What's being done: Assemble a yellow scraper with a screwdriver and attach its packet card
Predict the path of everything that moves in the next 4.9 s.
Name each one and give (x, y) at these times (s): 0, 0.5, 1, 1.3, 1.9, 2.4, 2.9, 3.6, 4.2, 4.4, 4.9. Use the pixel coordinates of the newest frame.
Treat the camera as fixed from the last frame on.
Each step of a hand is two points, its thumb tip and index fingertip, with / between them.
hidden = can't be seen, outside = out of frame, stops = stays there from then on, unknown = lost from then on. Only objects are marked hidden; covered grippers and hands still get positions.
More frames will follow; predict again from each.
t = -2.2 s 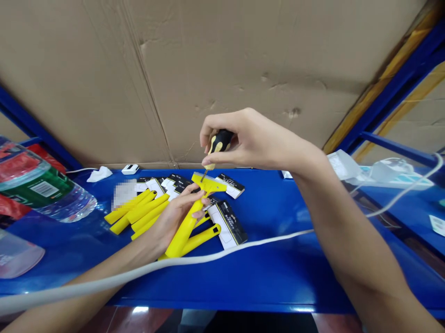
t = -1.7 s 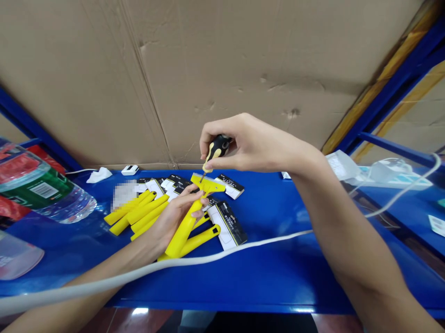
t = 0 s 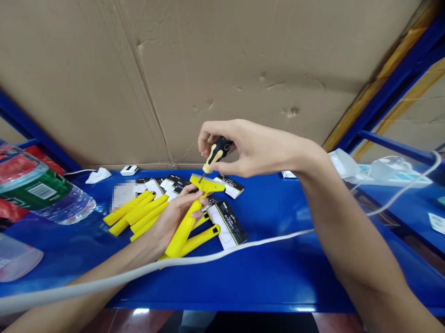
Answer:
black and yellow screwdriver: (216, 155) (217, 151) (217, 149) (214, 150) (213, 154) (214, 152) (216, 153) (219, 149) (221, 147) (222, 147) (227, 150)
left hand: (203, 194)/(199, 186) (203, 193)/(199, 186) (204, 194)/(199, 186) (204, 193)/(198, 187) (203, 194)/(197, 187) (206, 194)/(200, 189) (207, 195)/(200, 190) (210, 197)/(203, 192) stops
right hand: (216, 167)/(205, 158) (213, 162)/(213, 153) (213, 162)/(210, 150) (211, 161)/(209, 155) (216, 164)/(202, 158) (206, 161)/(209, 155) (205, 160)/(215, 155) (204, 148)/(218, 146) (205, 145)/(222, 146) (205, 147)/(226, 146) (214, 164)/(237, 154)

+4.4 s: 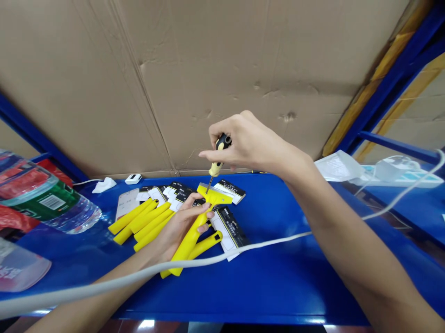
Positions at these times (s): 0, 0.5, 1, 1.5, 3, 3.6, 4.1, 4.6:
black and yellow screwdriver: (220, 154) (224, 158) (224, 160) (224, 162) (214, 165) (239, 153) (252, 169) (253, 188)
yellow scraper: (195, 226) (196, 225) (195, 224) (196, 224) (195, 223) (187, 205) (185, 195) (185, 191)
left hand: (213, 205)/(204, 199) (212, 202)/(202, 198) (211, 201)/(200, 196) (212, 202)/(200, 197) (209, 200)/(198, 197) (197, 186)/(186, 183) (187, 182)/(182, 177) (178, 178)/(181, 168)
right hand: (203, 155)/(223, 154) (212, 171)/(234, 161) (214, 174)/(235, 166) (208, 173)/(239, 170) (211, 176)/(214, 172) (232, 162)/(236, 160) (258, 172)/(258, 174) (242, 190)/(247, 186)

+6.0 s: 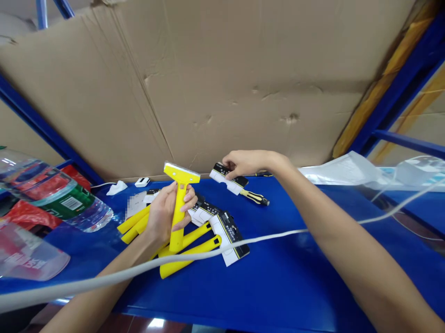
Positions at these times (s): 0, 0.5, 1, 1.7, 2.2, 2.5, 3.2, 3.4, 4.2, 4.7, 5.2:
yellow scraper: (179, 205) (184, 182) (195, 150) (188, 149) (186, 149) (187, 150) (187, 145) (188, 141) (205, 144) (207, 150) (207, 147)
black and white packet card: (228, 179) (247, 124) (248, 111) (240, 136) (233, 151) (227, 173) (200, 177) (201, 166) (202, 171) (209, 174) (208, 164)
left hand: (181, 180)/(189, 188) (188, 156)/(191, 162) (201, 121)/(208, 103) (190, 131)/(187, 118) (182, 126)/(178, 120) (185, 129)/(175, 126) (182, 129)/(176, 129) (179, 122)/(177, 124) (198, 121)/(209, 108) (187, 115)/(206, 113) (205, 117)/(214, 116)
right hand: (228, 180)/(233, 174) (249, 126)/(243, 114) (232, 139)/(240, 111) (237, 153)/(229, 126) (232, 171)/(236, 140) (227, 198)/(227, 175) (202, 188)/(205, 186) (202, 174)/(212, 169) (202, 174)/(229, 160) (211, 177)/(233, 164) (208, 162)/(222, 161)

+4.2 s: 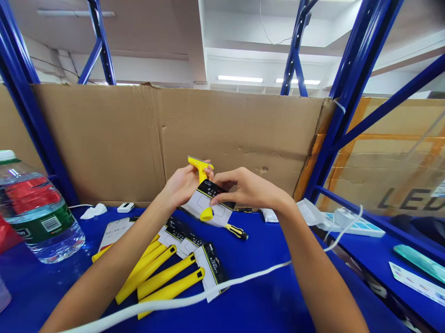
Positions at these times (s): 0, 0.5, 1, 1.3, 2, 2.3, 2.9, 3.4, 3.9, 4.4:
yellow scraper: (203, 180) (204, 185) (206, 184) (207, 194) (223, 193) (221, 197) (220, 190) (209, 193) (215, 205) (220, 193)
black and white packet card: (209, 203) (211, 204) (211, 198) (208, 185) (226, 177) (227, 176) (225, 167) (224, 165) (222, 176) (241, 175)
left hand: (201, 163)/(210, 156) (194, 158)/(208, 159) (208, 164)/(214, 164) (213, 169)/(209, 173) (208, 157)/(215, 160) (224, 176)/(225, 172) (221, 167)/(220, 167) (218, 171)/(217, 176) (228, 187)/(233, 192) (225, 177)/(225, 174)
right hand: (207, 204)/(224, 197) (209, 207)/(227, 200) (209, 196)/(218, 196) (213, 180)/(205, 182) (227, 172)/(227, 175) (225, 171)/(230, 174) (233, 165)/(236, 160) (244, 164)/(232, 152) (230, 169)/(229, 171) (249, 168)/(240, 174)

